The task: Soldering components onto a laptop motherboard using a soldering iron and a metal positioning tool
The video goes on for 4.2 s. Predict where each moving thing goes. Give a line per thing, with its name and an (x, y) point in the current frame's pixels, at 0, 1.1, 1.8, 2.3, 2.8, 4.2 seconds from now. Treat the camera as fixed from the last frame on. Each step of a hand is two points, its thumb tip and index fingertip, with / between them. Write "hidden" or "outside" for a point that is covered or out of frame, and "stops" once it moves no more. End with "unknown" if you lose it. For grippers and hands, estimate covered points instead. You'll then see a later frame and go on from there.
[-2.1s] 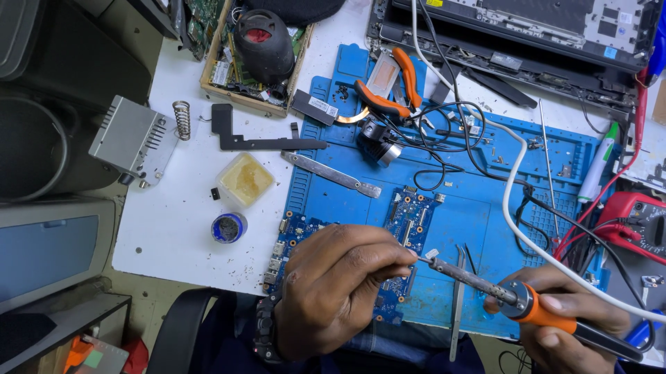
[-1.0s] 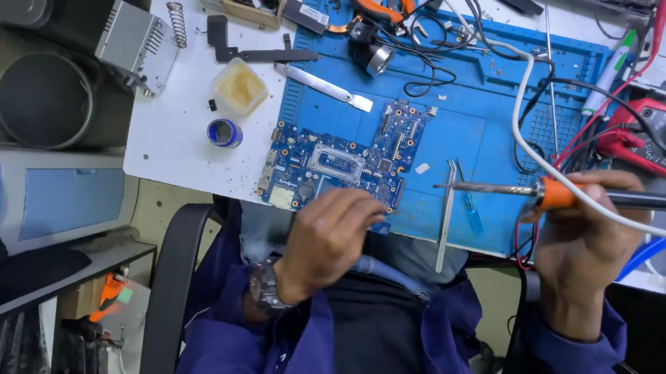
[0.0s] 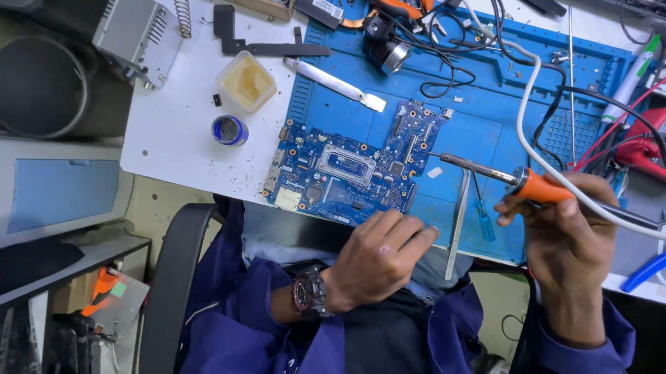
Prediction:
orange-handled soldering iron: (533, 186) (497, 195) (506, 180) (558, 190) (588, 209) (617, 232)
blue laptop motherboard: (359, 171) (359, 171) (359, 171) (359, 171) (380, 179) (340, 247)
left hand: (418, 236)/(432, 231) (405, 208)/(407, 219) (420, 230)/(418, 239) (394, 220)/(383, 201) (369, 242)/(395, 149) (296, 264)/(378, 242)
right hand: (565, 207)/(554, 182) (507, 206)/(507, 187) (518, 187)/(518, 171) (593, 182)/(578, 179) (631, 201)/(610, 194) (651, 216)/(634, 215)

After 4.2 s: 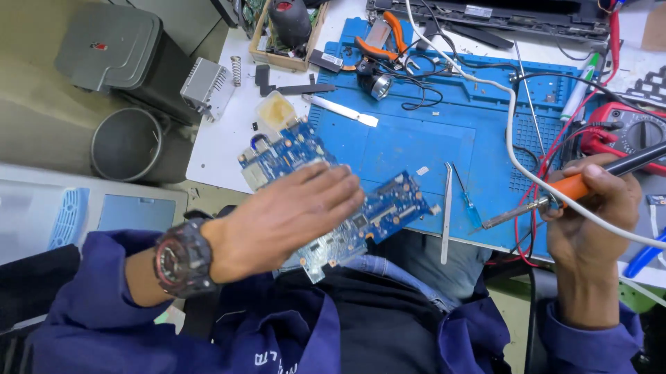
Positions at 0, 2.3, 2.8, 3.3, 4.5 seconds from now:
orange-handled soldering iron: (567, 190) hidden (554, 201) (540, 186) (553, 186)
blue laptop motherboard: (338, 213) (363, 208) stops
left hand: (303, 221)/(362, 197) (316, 183)/(330, 179) (328, 157)/(336, 160) (334, 162)/(350, 157) (318, 168)/(344, 157)

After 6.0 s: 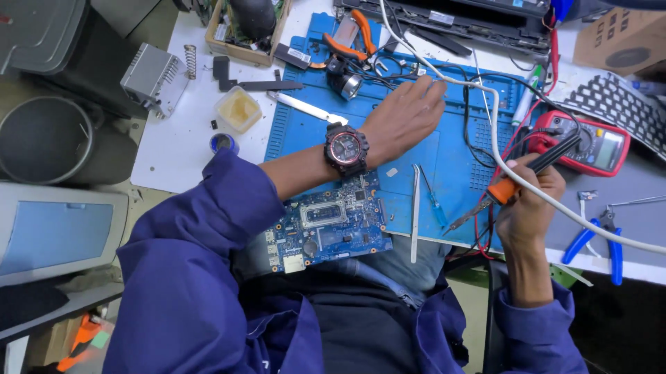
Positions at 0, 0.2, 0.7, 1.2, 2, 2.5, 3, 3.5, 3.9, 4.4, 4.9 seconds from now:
orange-handled soldering iron: (504, 190) (501, 191) (500, 192) (499, 193) (500, 191) (501, 189) (499, 188) (500, 188) (499, 188) (501, 189) (453, 214)
left hand: (422, 105)/(427, 113) (416, 108)/(418, 113) (388, 121)/(401, 135) (393, 208)/(388, 216) (410, 119)/(418, 139) (408, 110)/(406, 130) (396, 133)/(400, 132) (413, 123)/(416, 126) (427, 112)/(428, 114) (388, 141)/(396, 130) (324, 264)/(329, 189)
right hand: (512, 163)/(513, 172) (512, 163)/(511, 171) (509, 163)/(511, 178) (508, 162)/(510, 177) (508, 161)/(511, 175) (510, 159)/(509, 172) (511, 156)/(507, 168) (507, 159)/(506, 169) (507, 158)/(507, 169) (509, 160)/(509, 169) (447, 181)/(443, 207)

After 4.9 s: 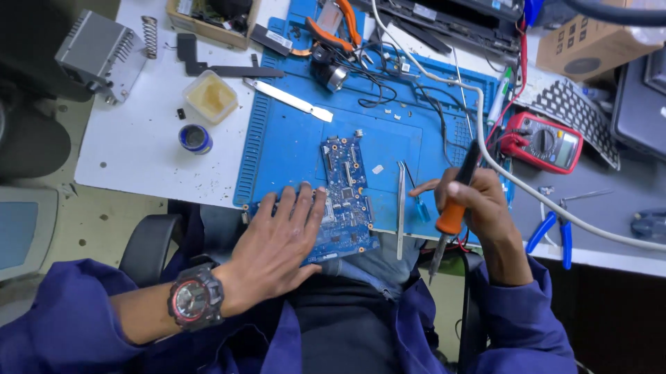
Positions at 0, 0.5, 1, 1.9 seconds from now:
orange-handled soldering iron: (452, 216) (415, 227) (422, 238) (453, 237)
blue laptop motherboard: (328, 211) (325, 209) (322, 211) (326, 195)
metal tweezers: (401, 210) (401, 210) (403, 207) (435, 207)
left hand: (314, 269)/(322, 191) (303, 261)/(314, 187) (300, 257)/(316, 190) (309, 244)/(326, 166)
right hand: (448, 184)/(439, 209) (393, 200)/(382, 214) (392, 219)/(386, 227) (436, 216)/(457, 236)

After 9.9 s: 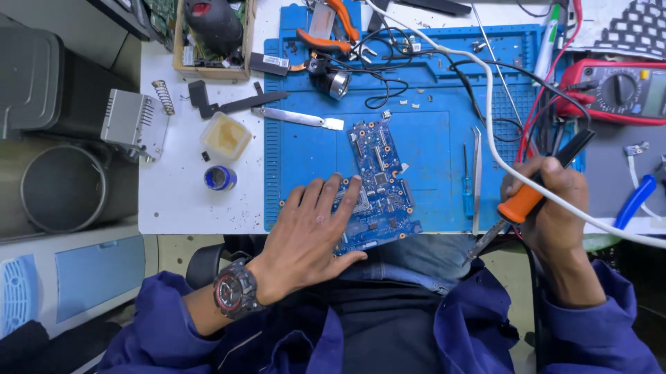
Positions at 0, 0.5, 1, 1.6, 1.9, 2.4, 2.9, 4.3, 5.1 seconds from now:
orange-handled soldering iron: (518, 204) (518, 200) (515, 198) (519, 199) (519, 199) (518, 197) (335, 183) (91, 24) (110, 15)
blue laptop motherboard: (366, 202) (360, 210) (358, 219) (351, 217) (352, 214) (352, 213) (342, 208) stops
left hand: (367, 256)/(357, 180) (348, 265)/(357, 191) (326, 259)/(353, 194) (335, 263)/(349, 188) (341, 262)/(349, 188) (344, 269)/(347, 189) (367, 308)/(368, 281) (345, 306)/(343, 284) (344, 299)/(342, 267)
right hand: (547, 160)/(512, 192) (548, 158)/(513, 190) (545, 152)/(511, 186) (549, 153)/(515, 188) (549, 154)/(516, 187) (551, 155)/(515, 183) (363, 198)/(351, 166) outside (181, 84)/(166, 31)

